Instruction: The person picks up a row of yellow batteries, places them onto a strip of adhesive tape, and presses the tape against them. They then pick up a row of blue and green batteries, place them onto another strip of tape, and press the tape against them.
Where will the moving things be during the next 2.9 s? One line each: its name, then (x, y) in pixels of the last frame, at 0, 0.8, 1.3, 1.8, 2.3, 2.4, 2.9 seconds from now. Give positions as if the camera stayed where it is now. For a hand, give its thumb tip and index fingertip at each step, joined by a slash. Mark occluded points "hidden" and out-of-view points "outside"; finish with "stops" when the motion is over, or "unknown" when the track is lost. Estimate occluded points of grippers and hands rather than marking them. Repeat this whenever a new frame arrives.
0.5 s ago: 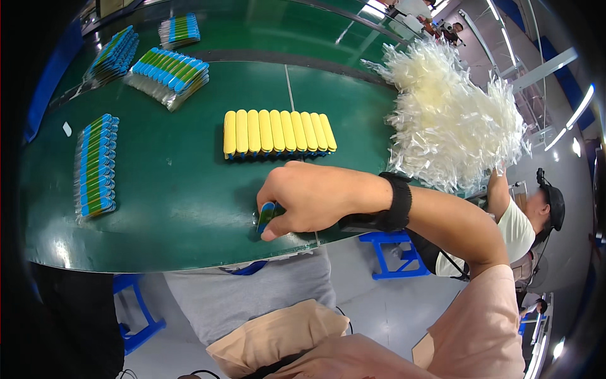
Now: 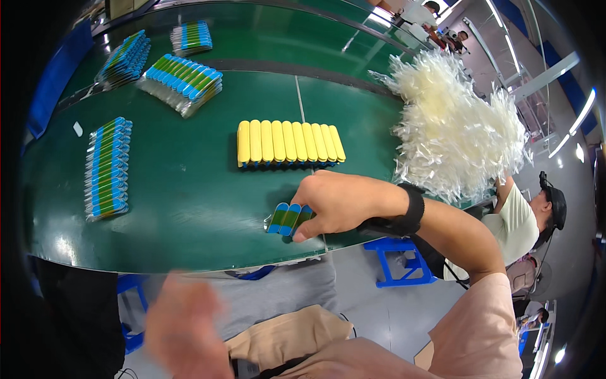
taped row of blue, green and yellow batteries: (305, 221) (316, 215) (317, 215) (312, 217) (311, 222) (318, 241) (328, 186)
left hand: (222, 360)/(208, 291) (289, 208)/(284, 214) (288, 206)/(283, 212) (278, 220)/(283, 205) (279, 241)/(289, 231) (282, 260)/(290, 253) (275, 181)/(277, 163)
right hand: (304, 235)/(310, 221) (328, 226)/(338, 213) (332, 221)/(355, 212) (333, 231)/(329, 193) (361, 231)/(352, 224) (367, 247)/(358, 243) (368, 184)/(370, 168)

